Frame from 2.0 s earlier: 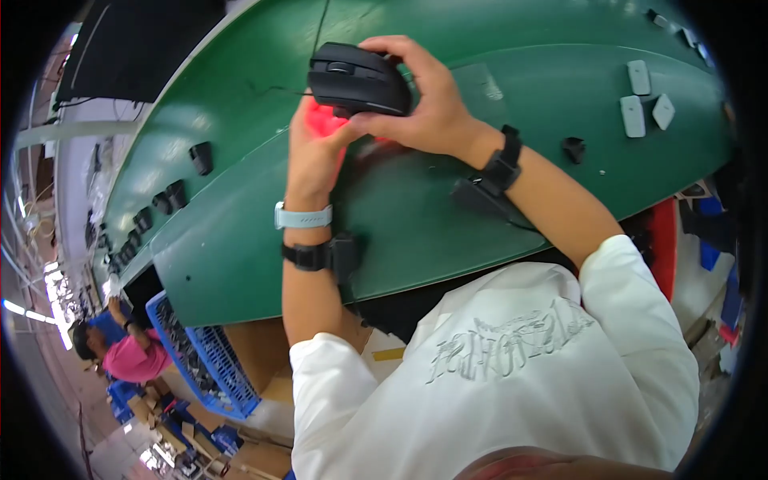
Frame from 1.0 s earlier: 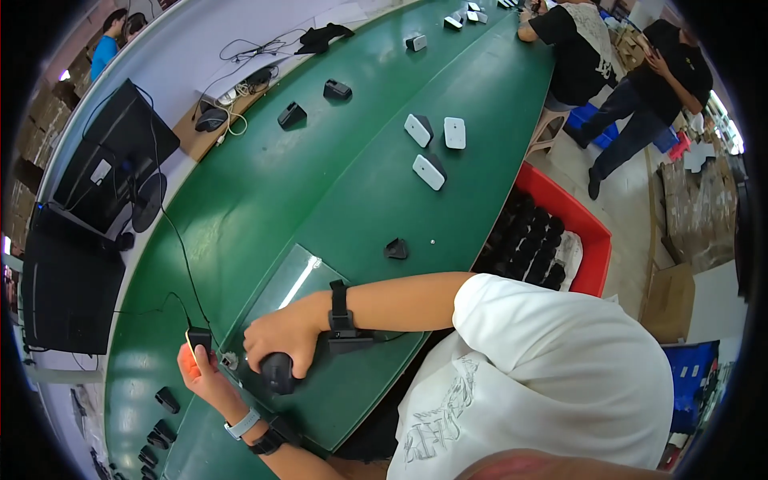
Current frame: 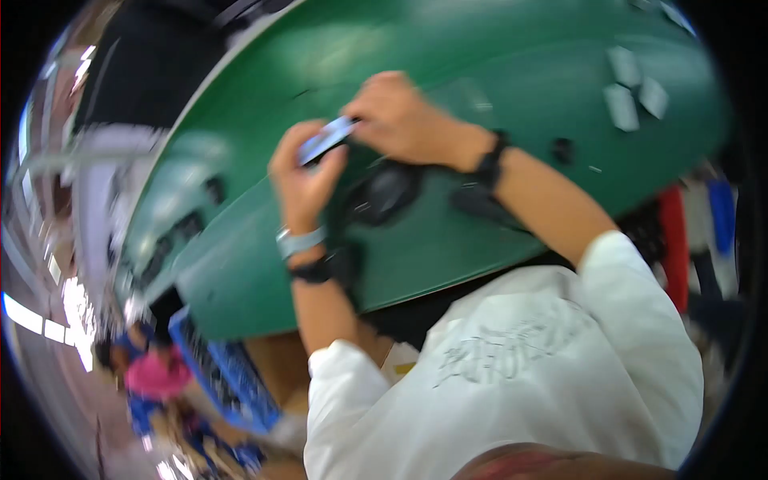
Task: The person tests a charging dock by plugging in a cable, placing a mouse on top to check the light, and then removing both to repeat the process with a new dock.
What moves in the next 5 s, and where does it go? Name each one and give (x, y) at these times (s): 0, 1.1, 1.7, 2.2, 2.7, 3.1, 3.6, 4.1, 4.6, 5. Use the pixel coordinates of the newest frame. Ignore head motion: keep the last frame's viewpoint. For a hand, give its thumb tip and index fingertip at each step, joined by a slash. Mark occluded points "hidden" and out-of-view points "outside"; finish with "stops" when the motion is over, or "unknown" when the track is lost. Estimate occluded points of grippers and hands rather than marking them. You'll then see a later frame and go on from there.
black wireless mouse: (384, 193) (384, 193) (384, 193) (384, 193) (384, 193) (384, 193) (384, 193) (384, 193) (384, 193) (358, 140)
thin black charging cable: hidden (309, 104) (314, 106) (318, 106) (325, 99) (331, 93) (325, 94) (326, 91) (315, 79) (248, 119)
black charging dock with white base: (326, 140) (304, 154) (238, 148) (214, 191) stops
black charging dock with white base: (622, 107) (622, 107) (622, 107) (492, 79) (270, 106) (311, 143) (318, 149) (326, 135) (296, 134) (278, 136)
left hand: (337, 148)/(322, 131) (328, 163)/(316, 136) (229, 118)/(223, 117) (609, 123)/(599, 89) (271, 119)/(253, 78) (318, 163)/(310, 120) (330, 167)/(322, 127) (321, 137)/(315, 116) (313, 138)/(287, 131) (256, 139)/(273, 125)
right hand: (358, 133)/(353, 121) (360, 122)/(352, 116) (347, 155)/(342, 145) (333, 154)/(330, 150) (340, 107)/(339, 107) (348, 127)/(349, 127) (353, 133)/(356, 132) (352, 116)/(354, 110) (374, 174)/(358, 150) (377, 166)/(341, 124)

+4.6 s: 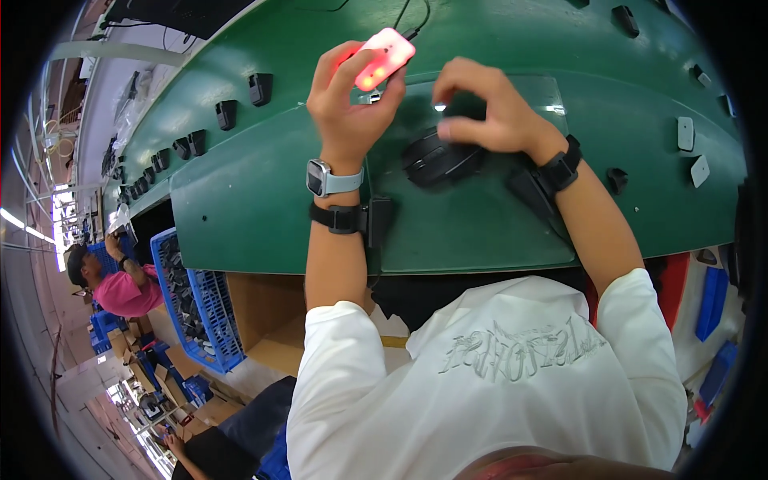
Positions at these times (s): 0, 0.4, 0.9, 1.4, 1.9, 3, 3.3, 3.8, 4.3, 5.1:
black wireless mouse: (442, 158) (449, 90) (457, 49) (450, 67) (448, 64) (442, 150) stops
thin black charging cable: (426, 12) (329, 26) (363, 13) (356, 52) (348, 52) (419, 19) (416, 20) (412, 35) (433, 41) (423, 36)
black charging dock with white base: (383, 59) (359, 55) (418, 70) (411, 98) (403, 94) (411, 80) (408, 82) (411, 85) (267, 95) (270, 88)
left hand: (396, 71)/(376, 51) (332, 50)/(353, 43) (426, 80)/(402, 52) (442, 105)/(428, 68) (432, 101)/(423, 70) (428, 92)/(417, 70) (426, 93)/(414, 71) (417, 108)/(416, 79) (261, 84)/(248, 98) outside
right hand: (449, 131)/(441, 101) (460, 124)/(431, 68) (462, 48)/(451, 17) (431, 105)/(469, 29) (431, 107)/(463, 31) (448, 73)/(439, 52) (446, 73)/(435, 54) (451, 80)/(442, 72) (417, 102)/(414, 96) (420, 108)/(415, 106)

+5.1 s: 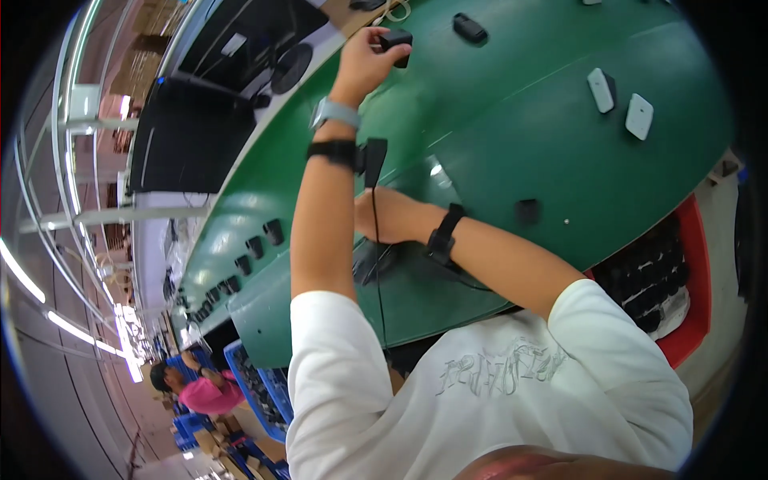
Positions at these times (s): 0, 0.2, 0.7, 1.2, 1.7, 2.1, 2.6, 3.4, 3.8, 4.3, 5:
black wireless mouse: (373, 258) (373, 258) (373, 258) (373, 258) (373, 258) (367, 248) (350, 183) (336, 212) (337, 208) (366, 242) (382, 247)
thin black charging cable: (330, 179) (327, 179) (321, 181) (329, 177) (323, 181) (289, 189) (286, 189) (293, 212) (294, 212) (304, 179) (326, 168)
black charging dock with white base: (396, 47) (290, 141) (316, 221) (328, 221) (334, 217) (304, 209) (330, 213) (338, 229) (340, 225) (307, 213) (326, 217)
left hand: (405, 53)/(387, 36) (313, 135)/(289, 117) (337, 226)/(319, 203) (349, 223)/(335, 200) (319, 213)/(327, 206) (306, 219)/(302, 193) (345, 225)/(316, 193) (362, 224)/(343, 201) (362, 224)/(344, 200) (318, 214)/(298, 196) (341, 221)/(322, 194)
right hand: (361, 223)/(359, 222) (350, 212)/(351, 208) (347, 204)/(353, 201) (354, 202)/(360, 201) (348, 219)/(335, 194) (391, 251)/(353, 235) (357, 196)/(343, 161) (347, 235)/(325, 195) (344, 237)/(328, 192) (383, 248)/(352, 229) (353, 203)/(343, 194)

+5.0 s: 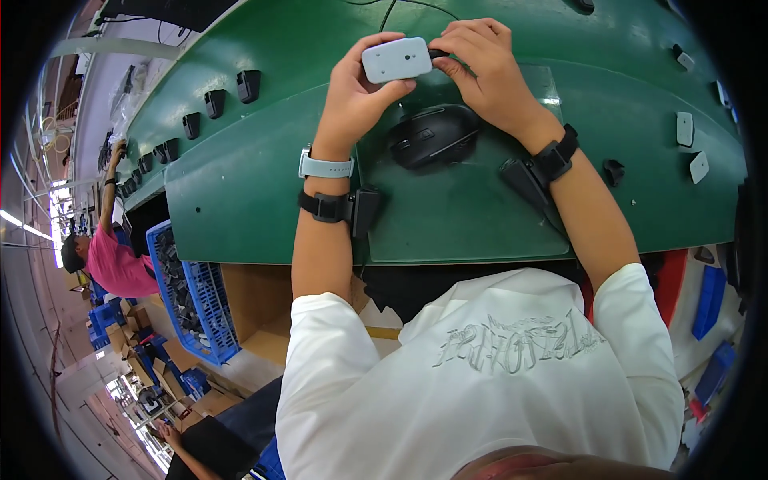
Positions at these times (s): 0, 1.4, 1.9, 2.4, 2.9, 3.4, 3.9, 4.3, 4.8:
thin black charging cable: (430, 6) (435, 56) (436, 56) (436, 55) (411, 17) (394, 20) (389, 33) (407, 14) (415, 18)
black charging dock with white base: (397, 60) (393, 60) (393, 61) (394, 59) (396, 63) (390, 61) (387, 68) (245, 97) (260, 82)
left hand: (410, 76)/(396, 35) (403, 61)/(396, 39) (400, 61)/(392, 36) (404, 62)/(397, 38) (414, 67)/(396, 38) (408, 80)/(405, 51) (391, 86)/(388, 56) (255, 69)/(242, 79) outside
right hand: (438, 62)/(432, 46) (439, 65)/(436, 51) (438, 64)/(434, 49) (442, 64)/(440, 48) (441, 65)/(434, 50) (433, 64)/(426, 51) (441, 62)/(432, 54) (397, 88)/(396, 82) (421, 91)/(417, 89)

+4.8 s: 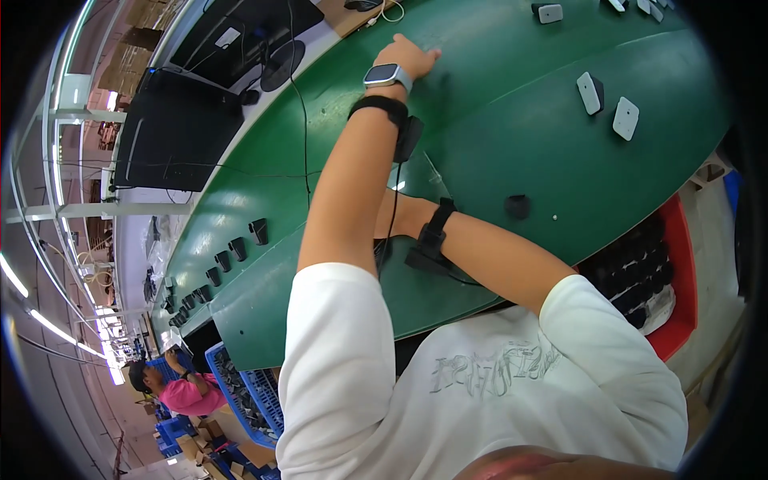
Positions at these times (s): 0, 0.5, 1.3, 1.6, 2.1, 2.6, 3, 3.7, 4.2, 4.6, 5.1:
black wireless mouse: (382, 252) (382, 252) (382, 252) (382, 252) (382, 252) (358, 252) (334, 196) (322, 201) (320, 202) (357, 256) (356, 255)
thin black charging cable: (319, 167) (325, 169) (323, 172) (318, 162) (274, 191) (260, 192) (266, 196) (286, 200) (289, 200) (294, 157) (307, 169)
black charging dock with white base: (329, 119) (279, 162) (323, 204) (315, 201) (297, 206) (288, 202) (295, 200) (335, 206) (326, 208) (305, 203) (326, 202)
left hand: (434, 54)/(397, 38) (305, 166)/(277, 138) (330, 218)/(320, 189) (328, 210)/(308, 183) (279, 205)/(297, 190) (271, 208)/(284, 189) (285, 212)/(291, 190) (355, 221)/(336, 189) (337, 218)/(324, 188) (316, 204)/(295, 198) (340, 211)/(319, 197)
right hand: (344, 219)/(343, 217) (335, 202)/(337, 199) (340, 193)/(347, 190) (327, 205)/(314, 184) (381, 259)/(334, 240) (384, 250)/(343, 238) (349, 205)/(327, 172) (330, 226)/(327, 166) (332, 222)/(324, 177) (377, 257)/(345, 243) (336, 197)/(325, 191)

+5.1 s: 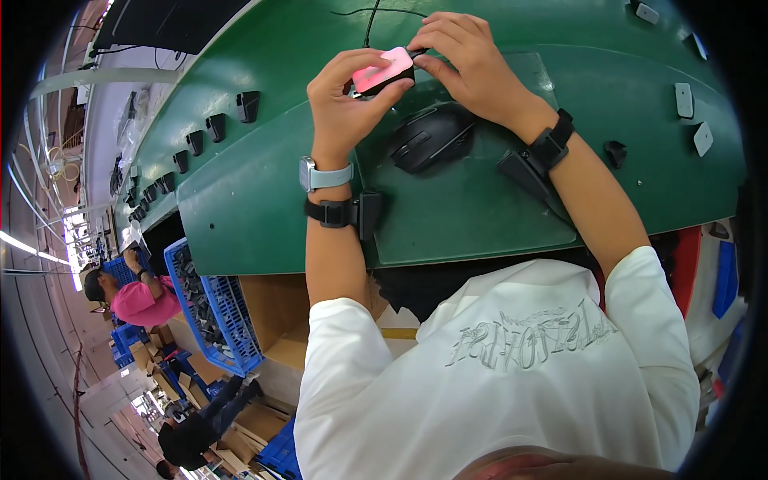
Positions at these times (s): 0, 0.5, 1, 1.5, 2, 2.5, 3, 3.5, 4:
thin black charging cable: (396, 10) (396, 20) (396, 18) (421, 66) (388, 35) (411, 31) (391, 38) (392, 33) (393, 26)
black charging dock with white base: (383, 71) (381, 74) (381, 75) (382, 78) (378, 77) (287, 77) (277, 81) stops
black charging dock with white base: (644, 12) (644, 12) (644, 12) (644, 12) (644, 12) (644, 12) (644, 12) (648, 15) (333, 39)
left hand: (407, 84)/(385, 57) (407, 86)/(385, 63) (406, 88)/(384, 62) (402, 95)/(385, 66) (384, 96)/(376, 66) (279, 63)/(275, 78) (628, 11)/outside (652, 29)/(645, 12) (344, 56)/(316, 30)
right hand: (421, 59)/(414, 43) (417, 65)/(413, 49) (418, 68)/(413, 49) (420, 79)/(415, 66) (411, 74)/(408, 69) (401, 101)/(401, 91) (395, 105)/(385, 94) (425, 83)/(403, 70) (404, 67)/(399, 65)

